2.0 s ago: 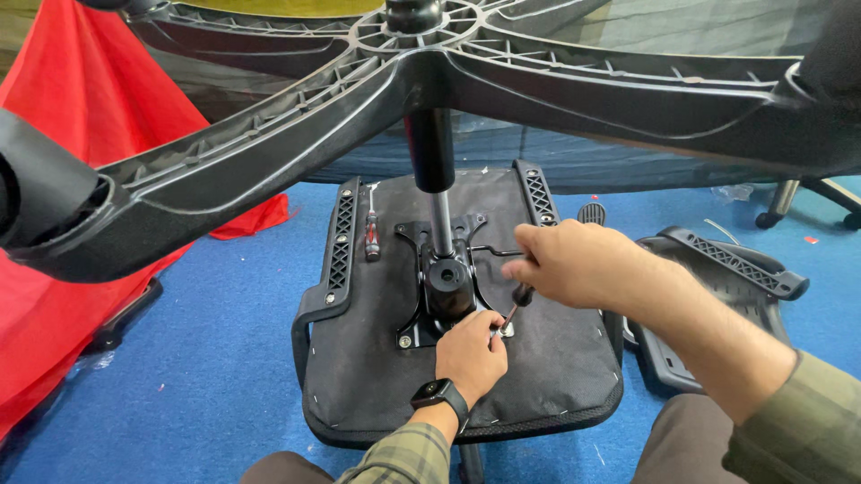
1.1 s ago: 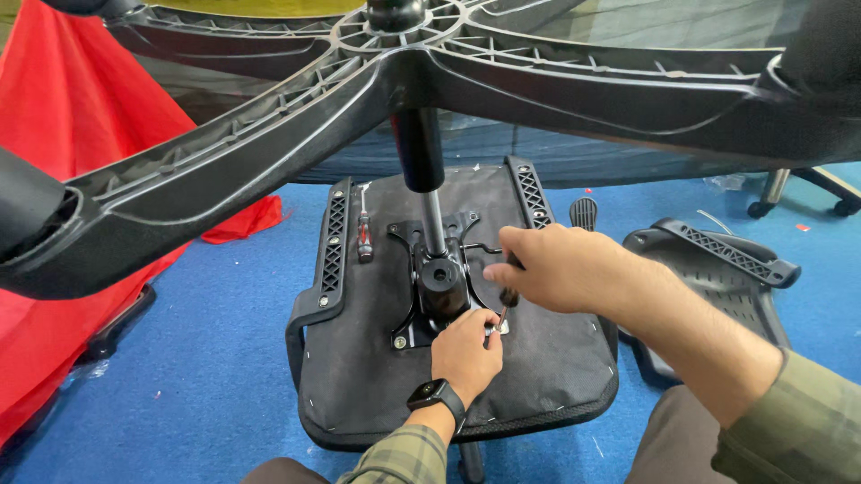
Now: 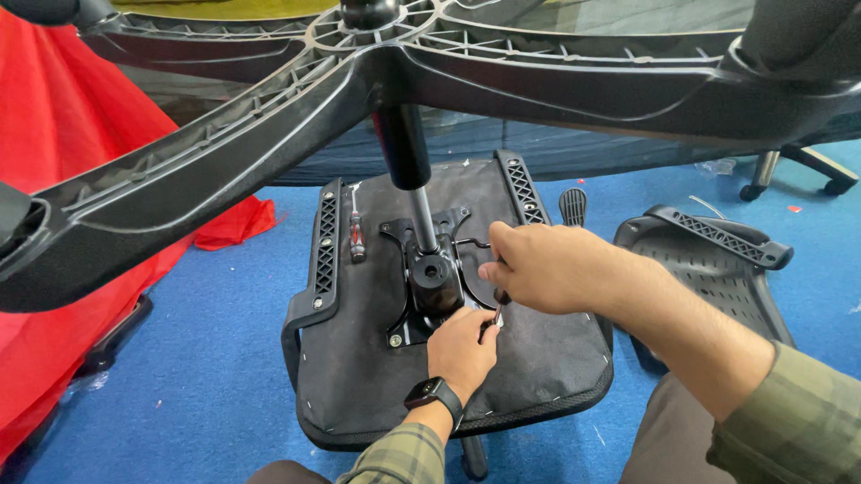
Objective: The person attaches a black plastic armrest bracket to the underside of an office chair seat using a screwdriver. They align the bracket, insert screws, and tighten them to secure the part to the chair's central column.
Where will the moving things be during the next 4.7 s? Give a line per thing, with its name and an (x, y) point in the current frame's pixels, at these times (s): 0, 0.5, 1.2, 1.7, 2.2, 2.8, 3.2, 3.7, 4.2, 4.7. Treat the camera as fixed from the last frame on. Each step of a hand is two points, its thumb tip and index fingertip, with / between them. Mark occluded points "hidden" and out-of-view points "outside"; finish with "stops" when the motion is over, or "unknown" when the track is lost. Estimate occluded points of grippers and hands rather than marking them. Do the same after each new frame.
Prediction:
right hand: (485, 270)/(513, 260) (501, 293)/(489, 283) (481, 257)/(522, 248) (490, 270)/(502, 250) (490, 268)/(511, 247) (485, 271)/(510, 248) (493, 268)/(503, 259) (483, 279)/(520, 253) (481, 272)/(516, 247) (474, 299)/(466, 241)

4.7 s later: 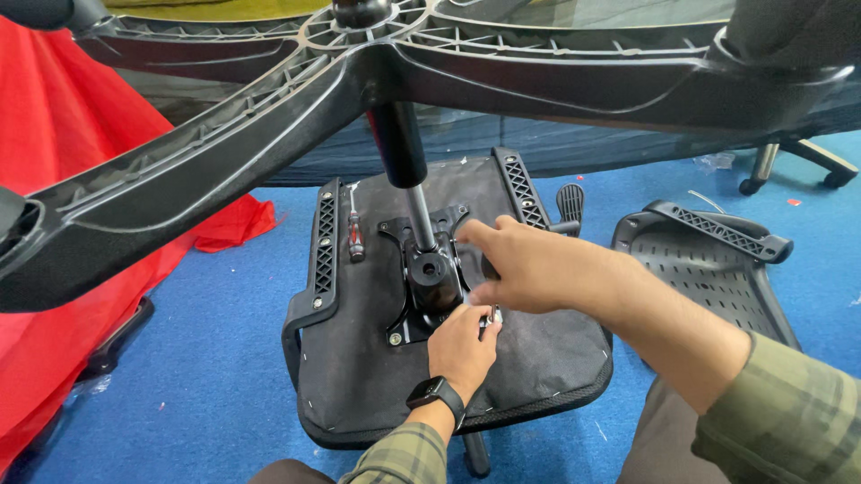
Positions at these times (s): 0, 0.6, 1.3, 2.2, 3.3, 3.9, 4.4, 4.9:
right hand: (472, 298)/(463, 239) (487, 294)/(481, 282) (481, 272)/(485, 265) (462, 257)/(497, 229) (471, 280)/(475, 255) (485, 278)/(480, 273) (486, 276)/(489, 261) (488, 287)/(484, 270)

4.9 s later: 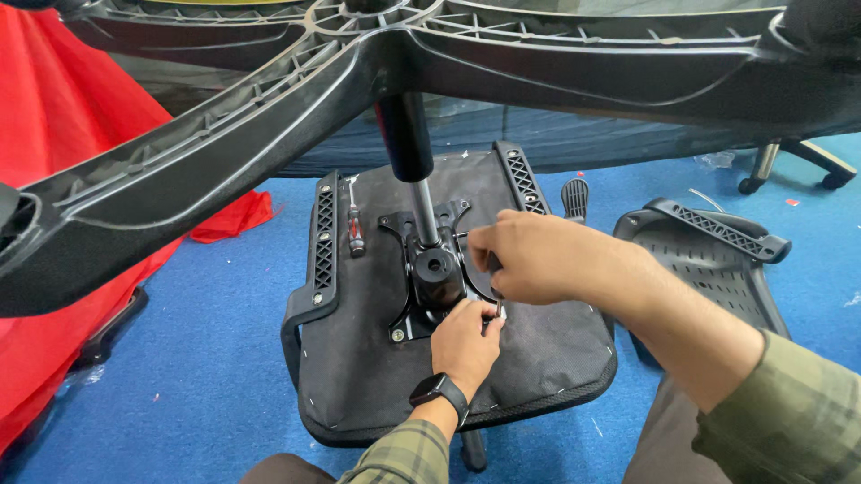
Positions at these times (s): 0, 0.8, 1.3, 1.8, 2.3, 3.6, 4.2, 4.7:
right hand: (492, 283)/(488, 266) (489, 258)/(532, 246) (508, 255)/(522, 243) (496, 281)/(485, 250) (488, 265)/(476, 216) (502, 254)/(522, 229) (468, 271)/(470, 240) (480, 259)/(500, 229)

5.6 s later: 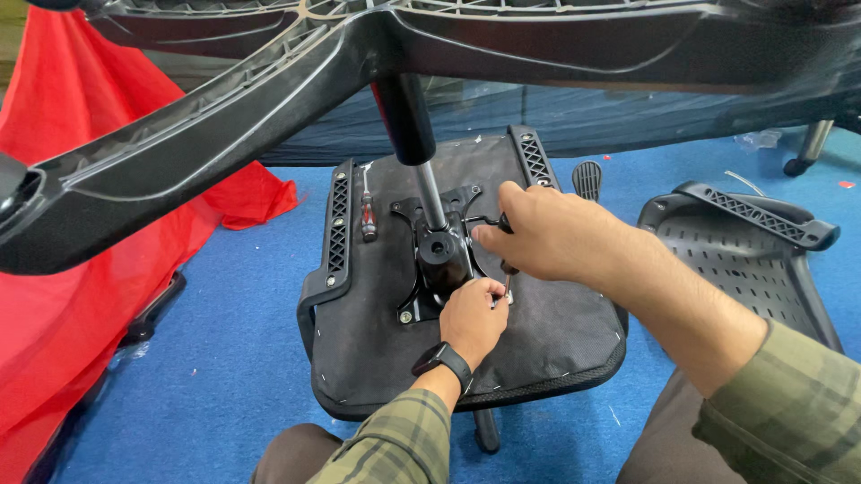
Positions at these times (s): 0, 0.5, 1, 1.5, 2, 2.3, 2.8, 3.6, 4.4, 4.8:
left hand: (507, 299)/(503, 296) (507, 294)/(496, 296) (506, 296)/(497, 297) (506, 296)/(496, 295) (505, 297)/(498, 292) (505, 296)/(497, 296) (506, 303)/(498, 298) (505, 302)/(497, 296) (488, 303)/(481, 293) (492, 303)/(483, 293)
right hand: (481, 233)/(522, 220) (495, 249)/(503, 220) (492, 240)/(521, 217) (474, 248)/(501, 214) (491, 226)/(534, 219) (490, 260)/(481, 222) (488, 254)/(486, 216) (486, 245)/(497, 225) (498, 234)/(496, 225) (502, 249)/(503, 233)

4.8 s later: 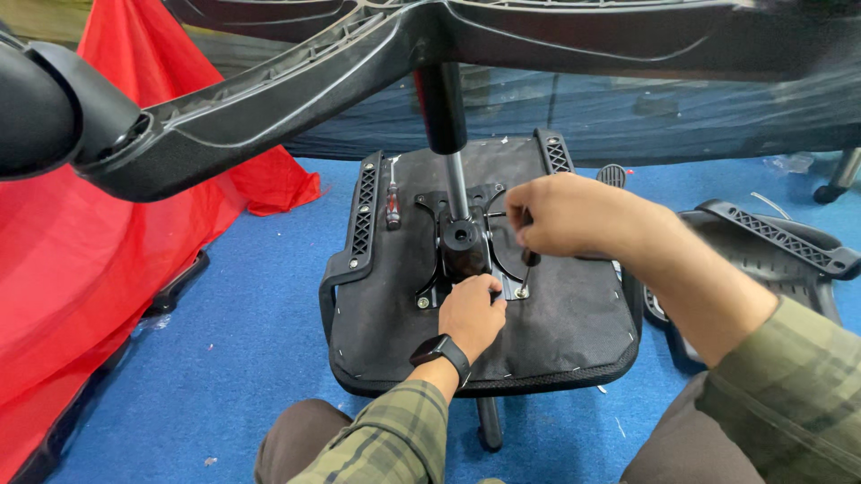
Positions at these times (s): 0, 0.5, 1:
right hand: (519, 243)/(521, 229) (505, 255)/(486, 192) (495, 231)/(541, 216)

